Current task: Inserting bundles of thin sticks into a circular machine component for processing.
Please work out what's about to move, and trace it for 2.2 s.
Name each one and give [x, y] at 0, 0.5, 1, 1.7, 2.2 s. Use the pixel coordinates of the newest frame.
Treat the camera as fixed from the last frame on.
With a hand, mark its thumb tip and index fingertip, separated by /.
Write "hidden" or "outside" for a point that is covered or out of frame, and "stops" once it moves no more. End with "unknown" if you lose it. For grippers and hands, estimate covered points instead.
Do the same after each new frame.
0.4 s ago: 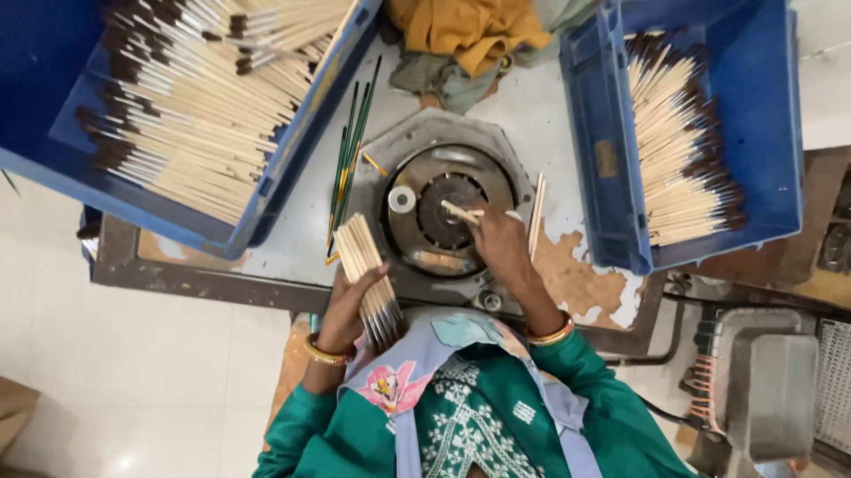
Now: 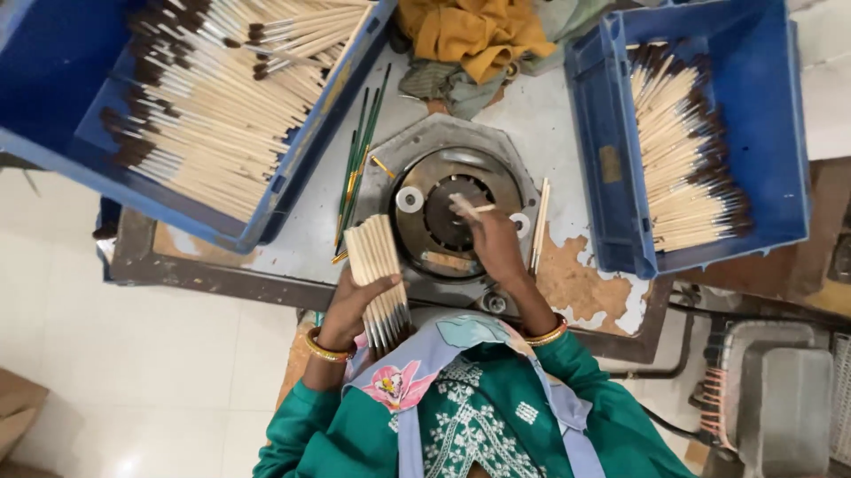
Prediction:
small bunch of wooden paintbrushes: [469, 208] [468, 215] [454, 210] stops
left hand: [391, 279]/[386, 261] [395, 263]/[391, 252] [382, 265]/[377, 251] stops
right hand: [465, 221]/[463, 209] [496, 228]/[493, 224] [463, 223]/[470, 202] [477, 224]/[475, 200] [464, 217]/[465, 200]

